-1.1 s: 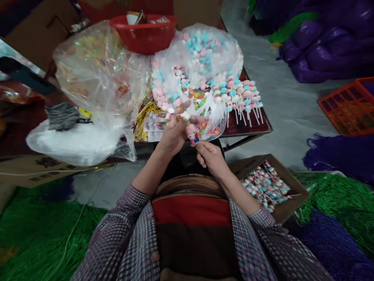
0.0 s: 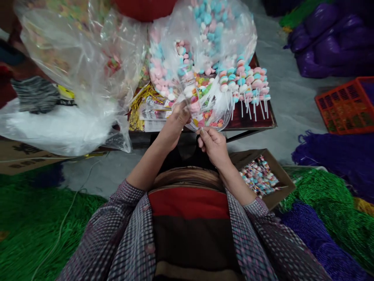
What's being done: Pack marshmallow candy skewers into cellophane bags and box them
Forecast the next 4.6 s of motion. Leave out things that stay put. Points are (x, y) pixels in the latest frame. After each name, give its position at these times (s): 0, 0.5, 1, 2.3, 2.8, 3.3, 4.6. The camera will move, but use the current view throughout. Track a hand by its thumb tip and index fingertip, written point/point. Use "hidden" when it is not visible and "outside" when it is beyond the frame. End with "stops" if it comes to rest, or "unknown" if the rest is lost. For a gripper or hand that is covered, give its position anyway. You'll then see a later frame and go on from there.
pastel marshmallow skewer: (193, 101) (182, 104) (205, 112) (117, 97) (141, 97) (152, 93) (162, 87)
printed cellophane bag: (191, 92) (181, 98) (208, 109) (115, 94) (139, 91) (151, 87) (161, 81)
gold twist tie: hidden hidden hidden (158, 95) (149, 107) (157, 110) (163, 110)
left hand: (191, 107)/(195, 110) (195, 115)/(196, 124) (203, 128)/(196, 134) (124, 102)/(134, 115) (148, 107)/(149, 115) (152, 104)/(155, 116) (160, 102)/(161, 114)
right hand: (200, 129)/(195, 135) (194, 137)/(198, 148) (194, 110)/(196, 109) (160, 95)/(160, 100) (147, 108)/(153, 114) (157, 110)/(161, 115) (160, 106)/(165, 113)

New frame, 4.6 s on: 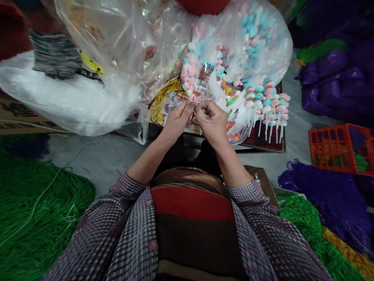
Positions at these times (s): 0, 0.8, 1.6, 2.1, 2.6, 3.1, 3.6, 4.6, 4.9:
pastel marshmallow skewer: (202, 86) (217, 112) (255, 169) hidden hidden hidden hidden hidden hidden
printed cellophane bag: (203, 80) (220, 113) (255, 173) hidden hidden hidden hidden hidden hidden
gold twist tie: (193, 109) (204, 111) hidden hidden hidden hidden hidden hidden hidden
printed cellophane bag: hidden hidden hidden (181, 104) (185, 100) (206, 110) (216, 121) (217, 123) (218, 124)
left hand: (192, 100)/(190, 112) (192, 89)/(196, 114) (211, 140)/(217, 142) (186, 98)/(182, 96) (180, 92)/(181, 94) (208, 104)/(206, 106) (217, 121)/(205, 121) (215, 116)/(204, 125) (219, 117)/(205, 125)
right hand: (193, 105)/(194, 113) (204, 107)/(202, 112) (256, 157)/(256, 159) (250, 163)/(246, 162) (248, 157)/(245, 157) (214, 110)/(211, 110) (222, 124)/(220, 128) (231, 120)/(225, 124) (235, 113)/(230, 130)

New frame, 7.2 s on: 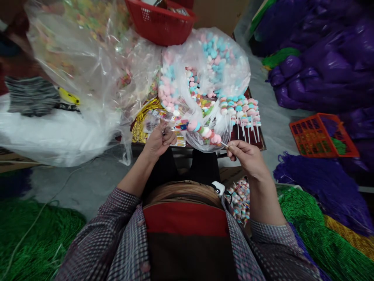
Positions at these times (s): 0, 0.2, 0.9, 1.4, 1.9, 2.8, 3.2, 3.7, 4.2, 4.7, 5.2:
printed cellophane bag: (172, 126) (173, 129) (175, 131) (178, 132) (185, 130) (198, 94) (183, 104) (181, 105) (191, 95) (203, 108) (204, 101)
pastel marshmallow skewer: (204, 131) (203, 133) (201, 137) (198, 138) (197, 134) (196, 121) (191, 130) (189, 128) (201, 130) (206, 135) (204, 121)
left hand: (164, 113)/(161, 135) (168, 115)/(164, 132) (175, 119)/(168, 133) (174, 124)/(168, 133) (159, 104)/(186, 112) (205, 128)/(206, 131) (193, 107)/(195, 104) (208, 121)/(200, 125) (198, 113)/(195, 95) (204, 102)/(208, 118) (219, 118)/(214, 123)
right hand: (228, 146)/(227, 149) (231, 147)/(229, 149) (226, 149)/(228, 154) (223, 152)/(220, 153) (215, 151)/(213, 152) (207, 150)/(201, 157) (204, 153)/(202, 156) (207, 151)/(202, 156) (211, 150)/(205, 155) (216, 152)/(207, 160) (210, 154)/(202, 154)

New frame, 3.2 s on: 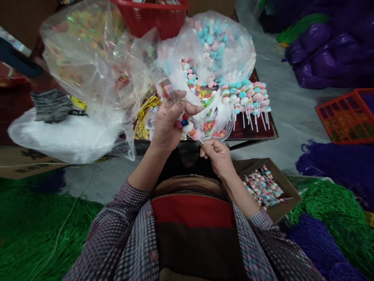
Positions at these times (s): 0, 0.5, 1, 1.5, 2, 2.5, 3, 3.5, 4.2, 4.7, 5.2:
printed cellophane bag: (169, 95) (169, 97) (173, 84) (189, 96) (193, 90) (199, 102) (199, 99) (185, 109) (203, 125) (197, 118) (137, 101)
pastel marshmallow skewer: (185, 121) (184, 120) (193, 120) (199, 124) (197, 111) (201, 116) (201, 109) (187, 112) (203, 130) (196, 121) (138, 105)
left hand: (178, 96)/(184, 94) (197, 110)/(193, 116) (176, 100)/(182, 84) (187, 89)/(197, 106) (206, 104)/(205, 111) (217, 108)/(218, 103) (211, 132)/(202, 137) (197, 118)/(198, 117) (208, 149)/(205, 157) (191, 132)/(191, 145) (142, 115)/(147, 125)
right hand: (201, 144)/(201, 148) (205, 142)/(201, 147) (209, 141)/(205, 146) (213, 142)/(207, 151) (207, 144)/(201, 146) (209, 142)/(204, 149) (209, 141)/(204, 130) (202, 143)/(194, 134) (212, 132)/(200, 122) (190, 127)/(187, 118) (156, 106)/(161, 111)

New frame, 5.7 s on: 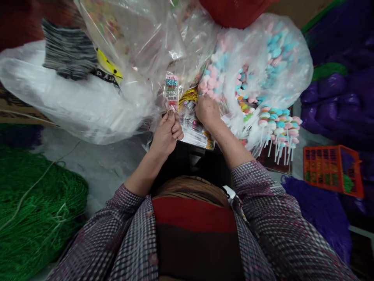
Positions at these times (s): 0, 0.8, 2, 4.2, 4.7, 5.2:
printed cellophane bag: (172, 89) (208, 103) (242, 116) hidden hidden hidden
pastel marshmallow skewer: (172, 94) (207, 106) (239, 118) hidden hidden hidden
gold twist tie: (196, 98) (202, 122) (222, 132) hidden hidden hidden
printed cellophane bag: hidden hidden hidden (198, 113) (209, 112) (237, 146)
left hand: (174, 104)/(177, 119) (200, 116)/(195, 128) (221, 126)/(213, 139) (204, 109)/(203, 106) (208, 102)/(205, 104) (247, 150)/(237, 140)
right hand: (197, 102)/(195, 104) (204, 127)/(202, 129) (225, 132)/(221, 137) unknown

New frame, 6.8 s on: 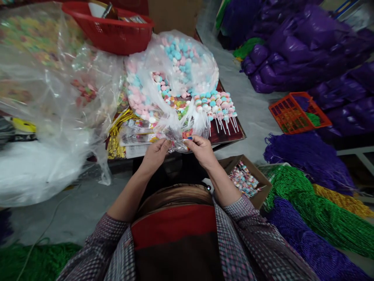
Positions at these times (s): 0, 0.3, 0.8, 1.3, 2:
printed cellophane bag: (179, 140) (178, 142) (161, 131) (159, 133) (158, 140)
pastel marshmallow skewer: (207, 105) (207, 105) (206, 104) (207, 105) (192, 139)
left hand: (174, 141)/(168, 151) (172, 139)/(167, 148) (158, 133)/(157, 143) (148, 135)/(151, 144) (145, 139)/(150, 147)
right hand: (184, 138)/(190, 148) (187, 129)/(195, 144) (208, 116)/(208, 116) (216, 129)/(215, 134) (215, 147)/(214, 149)

